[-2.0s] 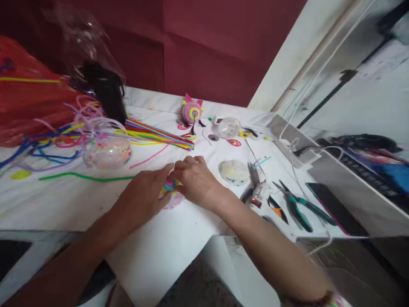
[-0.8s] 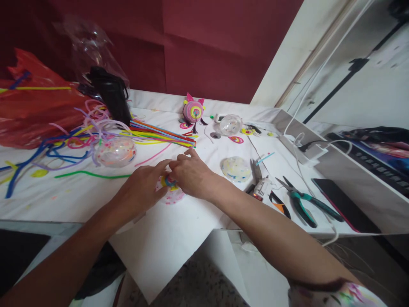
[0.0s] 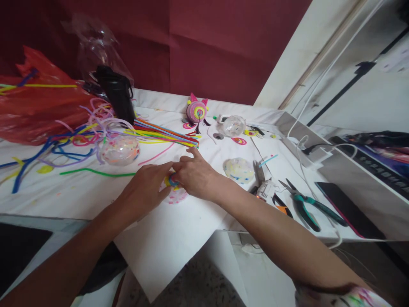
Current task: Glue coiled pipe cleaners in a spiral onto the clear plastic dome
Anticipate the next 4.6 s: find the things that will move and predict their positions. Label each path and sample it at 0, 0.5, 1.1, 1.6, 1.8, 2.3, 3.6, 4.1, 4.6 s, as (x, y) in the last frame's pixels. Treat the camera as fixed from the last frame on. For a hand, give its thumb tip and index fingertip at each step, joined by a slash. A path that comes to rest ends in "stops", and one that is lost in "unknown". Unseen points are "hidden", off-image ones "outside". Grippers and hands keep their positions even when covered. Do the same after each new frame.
left hand: (170, 184)/(177, 172) (168, 185)/(176, 176) (168, 183)/(175, 180) (176, 184)/(179, 177) (176, 184)/(183, 176) (173, 181)/(177, 171) (175, 141)/(175, 134) (176, 141)/(174, 134) (173, 144)/(173, 137)
right hand: (179, 178)/(177, 185) (179, 177)/(178, 183) (180, 183)/(175, 182) (182, 174)/(176, 178) (186, 170)/(182, 173) (199, 190)/(194, 190) (186, 147)/(188, 142) (186, 147)/(187, 140) (190, 145)/(191, 140)

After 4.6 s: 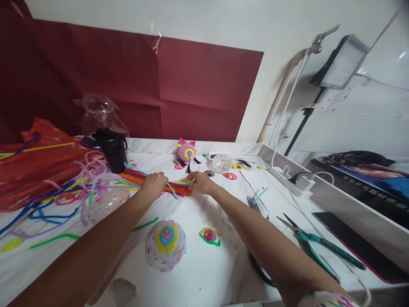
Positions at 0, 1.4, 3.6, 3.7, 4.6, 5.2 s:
orange pipe cleaner: hidden hidden (201, 170) (205, 168) (200, 184) (138, 230)
bundle of pipe cleaners: (157, 182) (155, 183) (158, 181) (159, 181) (162, 194) (162, 194)
left hand: (168, 189)/(167, 181) (170, 192)/(169, 184) (169, 185)/(169, 179) (169, 185)/(169, 178) (190, 185)/(201, 181) (154, 232)/(167, 225)

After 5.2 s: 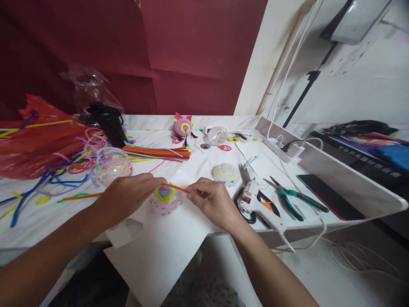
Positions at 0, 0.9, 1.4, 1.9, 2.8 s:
orange pipe cleaner: (137, 185) (131, 199) (139, 191) (146, 173) (195, 162)
left hand: (151, 188)/(164, 185) (156, 204)/(158, 197) (166, 192)/(166, 183) (171, 177)/(171, 183) (175, 182)/(180, 183)
right hand: (189, 195)/(181, 196) (182, 215)/(180, 221) (189, 212)/(184, 214) (191, 188)/(183, 189) (179, 188)/(187, 189)

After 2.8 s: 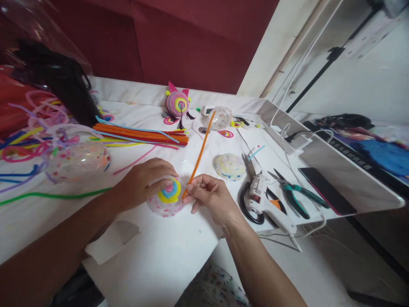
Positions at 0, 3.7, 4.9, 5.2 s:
plastic dome with pipe cleaner spiral: (167, 195) (177, 180) (182, 181) (178, 179)
orange pipe cleaner: (201, 153) (127, 254) (139, 175) (157, 167)
white paper sheet: (157, 243) (197, 216) (205, 217) (205, 217)
speckled yellowish plastic dome: (229, 166) (226, 150) stops
left hand: (172, 179)/(177, 178) (149, 255)/(176, 237) (184, 178)/(185, 168) (178, 172)/(174, 163)
right hand: (180, 190)/(189, 188) (229, 150)/(221, 151) (240, 194)/(234, 185) (277, 215)/(273, 200)

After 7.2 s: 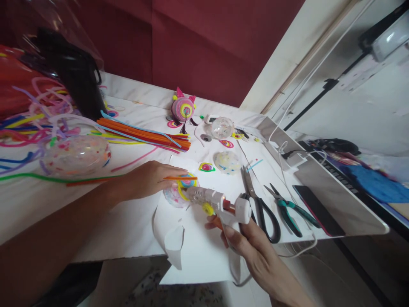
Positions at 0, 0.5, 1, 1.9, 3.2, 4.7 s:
orange pipe cleaner: (131, 178) (131, 177) (131, 178) (132, 177) (132, 178) (157, 174)
white hot glue gun: (222, 209) (219, 210) (220, 212) (230, 219) (233, 217) (281, 223)
left hand: (175, 182)/(188, 175) (174, 182)/(189, 178) (175, 182)/(189, 177) (174, 180)/(186, 175) (176, 180)/(186, 174) (176, 174)/(182, 169)
right hand: (225, 225)/(210, 209) (219, 230)/(208, 212) (218, 235)/(210, 214) (229, 244)/(220, 226) (233, 238)/(222, 221) (280, 244)/(280, 222)

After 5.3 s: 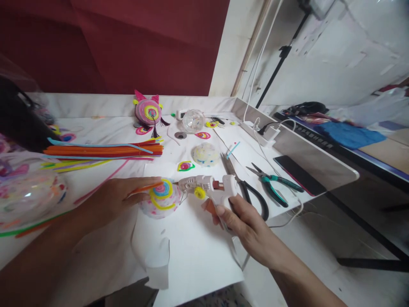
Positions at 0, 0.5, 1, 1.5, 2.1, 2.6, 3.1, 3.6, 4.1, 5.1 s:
orange pipe cleaner: (93, 204) (93, 205) (93, 205) (93, 204) (126, 193) (114, 199) (99, 205) stops
white hot glue gun: (216, 189) (216, 194) (214, 191) (214, 188) (222, 219) (246, 193) (247, 203) stops
right hand: (213, 204)/(214, 218) (215, 208)/(219, 226) (213, 204)/(219, 222) (211, 199)/(211, 215) (236, 233)/(224, 208) (259, 213)/(243, 193) (231, 214)/(223, 204) (176, 204)/(171, 208) (175, 208)/(170, 210) (182, 200)/(176, 201)

